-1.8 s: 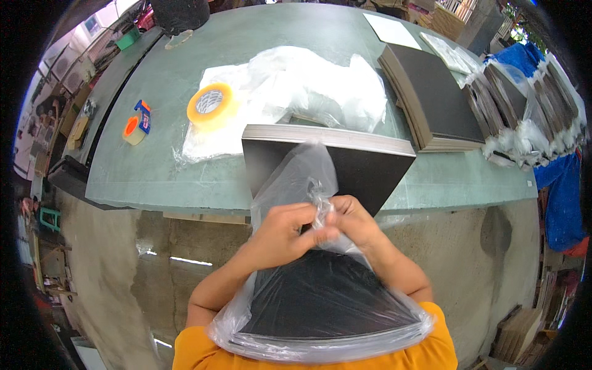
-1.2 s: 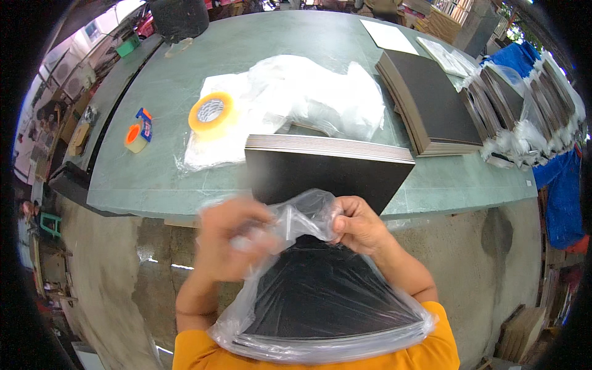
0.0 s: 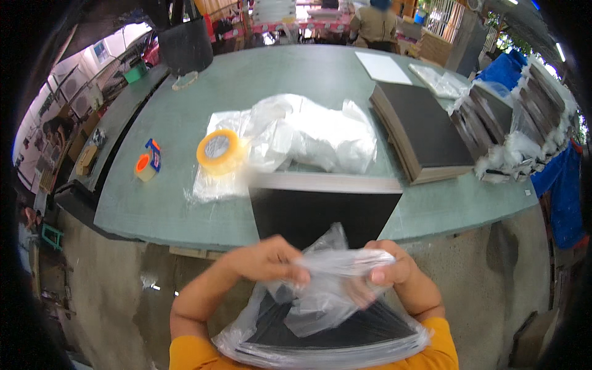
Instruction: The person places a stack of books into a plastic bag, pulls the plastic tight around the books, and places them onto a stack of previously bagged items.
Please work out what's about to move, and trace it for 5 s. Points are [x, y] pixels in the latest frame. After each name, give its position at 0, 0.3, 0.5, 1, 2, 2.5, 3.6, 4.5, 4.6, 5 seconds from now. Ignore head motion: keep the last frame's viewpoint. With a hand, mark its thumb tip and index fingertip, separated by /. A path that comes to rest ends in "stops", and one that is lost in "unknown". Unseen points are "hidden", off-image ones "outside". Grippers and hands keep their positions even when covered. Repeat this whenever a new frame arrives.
black and white board: [322, 215] [322, 215] [322, 215] [319, 222] [320, 275] [323, 319] stops
clear plastic bag: [333, 277] [326, 256] [352, 267] [291, 222] [321, 274] [323, 318] stops
clear plastic bag: [253, 250] [260, 250] [265, 251] [234, 260] [246, 302] [219, 260] [319, 253] [342, 245] [350, 235] [343, 274]
left hand: [300, 282]/[302, 282] [278, 281]/[271, 274] [305, 329]/[317, 321] [212, 192]/[210, 174] [265, 279]/[268, 277] [301, 291]/[300, 289] [294, 235]/[287, 238] [338, 285]/[338, 275] [336, 256]/[332, 251] [324, 280]/[325, 279]
right hand: [370, 294]/[349, 304] [371, 265]/[365, 252] [372, 251]/[365, 236] [381, 247]/[375, 224] [364, 276]/[363, 274] [340, 295]/[338, 283] [358, 237]/[354, 237] [376, 238]/[377, 219] [357, 236]/[358, 214] [343, 311]/[340, 311]

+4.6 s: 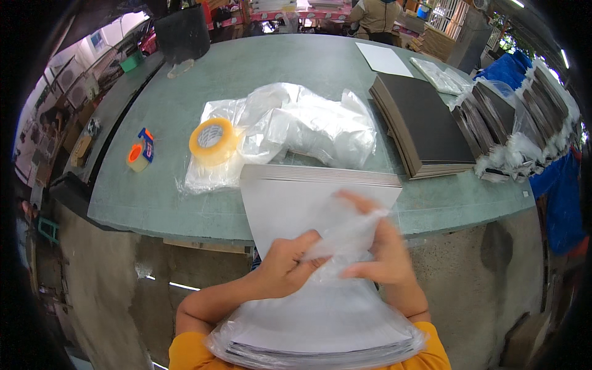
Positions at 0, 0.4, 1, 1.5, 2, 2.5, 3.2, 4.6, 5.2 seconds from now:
black and white board: [313, 213] [313, 213] [313, 213] [309, 234] [320, 278] [306, 315] [314, 306] [316, 316] [316, 316]
clear plastic bag: [344, 236] [337, 275] [355, 256] [311, 218] [320, 278] [306, 319] [314, 309] [315, 320] [315, 320]
clear plastic bag: hidden hidden hidden hidden hidden hidden [318, 128] [299, 259] [299, 241]
left hand: [329, 257]/[324, 252] [316, 283]/[317, 280] [287, 301]/[274, 296] [227, 214]/[243, 186] [255, 272]/[261, 273] [283, 319]/[289, 315] [313, 136]/[316, 120] [282, 240]/[281, 247] [258, 215]/[262, 217]
right hand: [352, 239]/[354, 214] [336, 314]/[332, 312] [417, 210]/[418, 201] [413, 231]/[408, 206] [357, 274]/[355, 270] [324, 323]/[307, 315] [314, 290]/[304, 286] [330, 254]/[330, 250] [338, 268]/[336, 263]

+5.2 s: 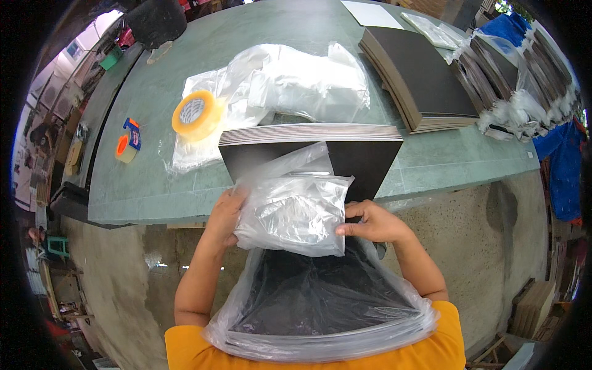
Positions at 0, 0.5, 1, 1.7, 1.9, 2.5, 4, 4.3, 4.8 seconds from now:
clear plastic bag: [294, 208] [299, 209] [337, 200] [317, 220] [323, 218] [308, 231] [327, 222] [323, 221] [247, 199]
clear plastic bag: hidden hidden [234, 217] [224, 213] [221, 211] [203, 203] [238, 222] [230, 210] [236, 237]
left hand: [246, 185]/[252, 187] [327, 225]/[325, 193] [163, 218]/[166, 217] [241, 220]/[236, 225] [334, 227]/[321, 220] [288, 212]/[285, 212] [270, 257]/[271, 248] [257, 241]/[265, 228] [169, 166]/[160, 153]
right hand: [339, 234]/[336, 228] [338, 204]/[329, 208] [395, 191]/[383, 184] [378, 207]/[365, 205] [344, 211]/[338, 217] [340, 203]/[341, 212] [371, 225]/[358, 212] [376, 228]/[362, 212] [351, 219]/[335, 200]

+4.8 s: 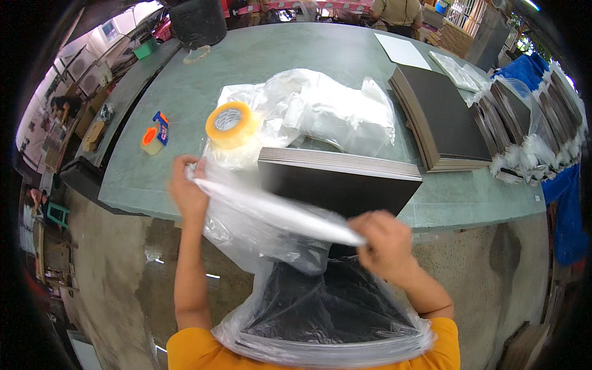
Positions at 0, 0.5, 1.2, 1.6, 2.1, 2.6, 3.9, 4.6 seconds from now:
black and white board: [335, 196] [329, 231] [330, 281] [324, 303] stops
clear plastic bag: [278, 211] [333, 217] [330, 282] [324, 303] stops
clear plastic bag: [254, 245] [264, 243] [237, 262] [243, 249] [325, 234] [327, 243] [324, 225] [321, 231]
left hand: [201, 168]/[195, 153] [244, 201]/[256, 182] [259, 240]/[264, 231] [304, 263]/[299, 262] [311, 225]/[311, 213] [331, 228]/[328, 216] [306, 207]/[294, 201] [311, 247]/[303, 240]
right hand: [366, 242]/[355, 223] [431, 224]/[431, 211] [393, 241]/[385, 244] [340, 279]/[336, 267] [334, 254]/[327, 236] [325, 254]/[324, 241] [351, 244]/[353, 248] [355, 228]/[348, 223]

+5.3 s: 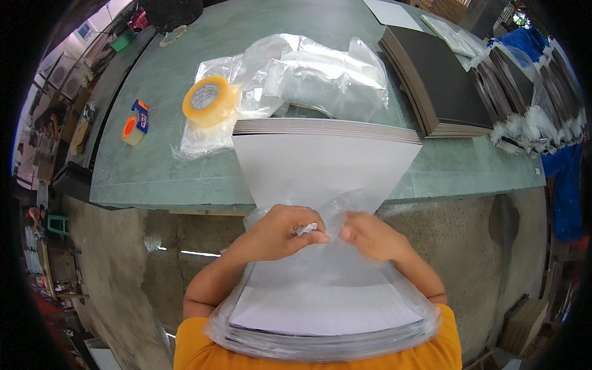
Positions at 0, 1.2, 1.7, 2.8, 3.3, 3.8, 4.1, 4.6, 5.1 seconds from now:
black and white board: [322, 176] [322, 176] [322, 176] [317, 200] [318, 201] [317, 212] [326, 236] [312, 273] [322, 289]
clear plastic bag: [328, 227] [313, 253] [342, 223] [316, 173] [320, 182] [321, 209] [326, 236] [313, 277] [322, 292]
clear plastic bag: hidden hidden hidden [241, 231] [246, 230] [226, 227] [241, 260] [238, 230] [262, 218]
left hand: [326, 240]/[319, 233] [305, 232]/[312, 228] [287, 260]/[284, 255] [225, 177]/[233, 144] [223, 179]/[233, 150] [226, 205]/[229, 186] [261, 224]/[263, 227] [255, 286]/[271, 283] [342, 201]/[349, 198]
right hand: [333, 236]/[339, 236] [307, 285]/[310, 282] [389, 264]/[394, 249] [429, 187]/[419, 151] [433, 202]/[424, 167] [437, 218]/[433, 209] [372, 239]/[370, 237] [401, 299]/[373, 301] [307, 234]/[308, 233]

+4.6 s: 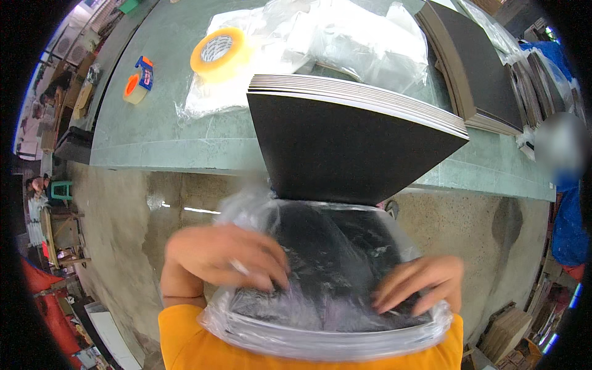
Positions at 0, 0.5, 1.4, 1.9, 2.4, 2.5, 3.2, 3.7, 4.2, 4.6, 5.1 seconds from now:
black and white board: [328, 264] [338, 282] stops
clear plastic bag: [328, 268] [337, 286] stops
clear plastic bag: [245, 208] [275, 194] [333, 210] [304, 183] [333, 190] [315, 195] [313, 166] [378, 215] [374, 245] [374, 226] [317, 155]
clear plastic bag: hidden hidden hidden hidden hidden hidden [218, 171] [210, 212] [288, 199] [272, 193] [253, 210]
left hand: [263, 276]/[282, 272] [373, 184]/[377, 179] [313, 204]/[309, 202] [260, 148]/[264, 138] [244, 185]/[239, 187] [174, 164]/[172, 169] [176, 120]/[168, 115] [354, 208]/[351, 213] [323, 302]/[320, 289] [301, 276]/[304, 270] [193, 116]/[185, 91]
right hand: [417, 301]/[388, 298] [325, 214]/[325, 211] [348, 219]/[346, 203] [359, 210]/[360, 199] [420, 184]/[409, 186] [418, 192]/[409, 196] [399, 209]/[393, 215] [418, 198]/[395, 202] [373, 265]/[370, 256] [403, 224]/[403, 213] [441, 186]/[444, 163]

